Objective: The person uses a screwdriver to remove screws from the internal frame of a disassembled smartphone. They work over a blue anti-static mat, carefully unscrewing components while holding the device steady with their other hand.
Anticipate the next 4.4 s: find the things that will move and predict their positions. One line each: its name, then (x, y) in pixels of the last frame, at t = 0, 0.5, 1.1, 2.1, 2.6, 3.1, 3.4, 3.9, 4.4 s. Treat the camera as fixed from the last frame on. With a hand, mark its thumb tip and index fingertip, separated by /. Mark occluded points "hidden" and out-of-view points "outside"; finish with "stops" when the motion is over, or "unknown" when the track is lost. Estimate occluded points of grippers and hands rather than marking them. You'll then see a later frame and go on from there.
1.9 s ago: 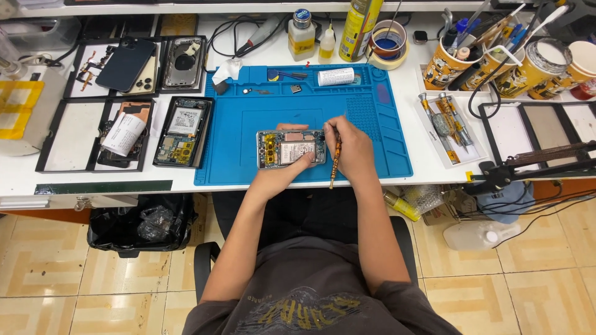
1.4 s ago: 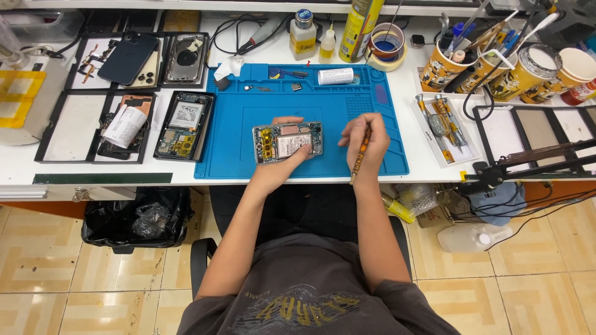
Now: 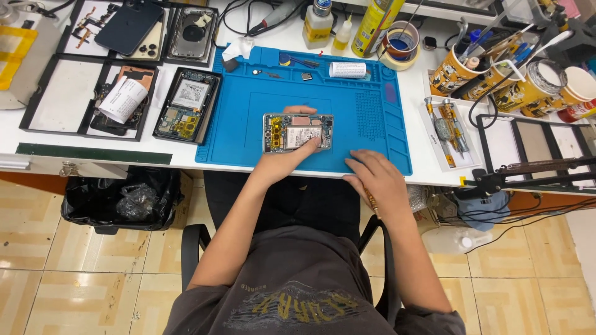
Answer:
opened smartphone with silver frame: (298, 133) (299, 133) (289, 126) (286, 128) stops
orange patterned precision tool: (372, 200) (383, 211) (375, 150) (345, 157) stops
left hand: (318, 137)/(313, 112) (321, 139)/(317, 113) (322, 130)/(311, 97) (315, 129)/(304, 101) (312, 130)/(300, 102) (307, 129)/(297, 102) (312, 128)/(300, 101) stops
right hand: (343, 174)/(345, 158) (353, 179)/(351, 165) (365, 136)/(357, 114) (332, 135)/(331, 125) (331, 134)/(330, 126) (331, 132)/(330, 123) stops

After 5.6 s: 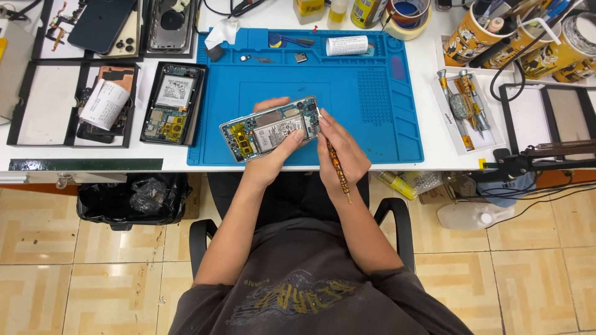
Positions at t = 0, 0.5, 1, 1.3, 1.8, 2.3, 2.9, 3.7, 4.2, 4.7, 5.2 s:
opened smartphone with silver frame: (270, 128) (271, 130) (272, 131) (269, 129) (270, 130) (271, 130) (270, 129) (281, 134) stops
orange patterned precision tool: (335, 160) (337, 158) (338, 161) (342, 162) (338, 159) (338, 158) (336, 155) (357, 136) (355, 140) (371, 136) (352, 130)
left hand: (295, 128)/(279, 99) (297, 129)/(281, 103) (297, 129)/(281, 104) (293, 128)/(276, 102) (293, 128)/(277, 101) (296, 129)/(278, 103) (297, 128)/(279, 104) (313, 135)/(299, 112) (310, 133)/(296, 110) (305, 130)/(290, 105) (309, 134)/(298, 105)
right hand: (321, 132)/(318, 124) (323, 130)/(320, 120) (323, 134)/(320, 124) (327, 136)/(326, 127) (322, 132)/(320, 122) (321, 132)/(320, 124) (320, 131)/(321, 119) (326, 108)/(334, 95) (327, 108)/(335, 93) (367, 103)/(363, 92) (325, 103)/(322, 100)

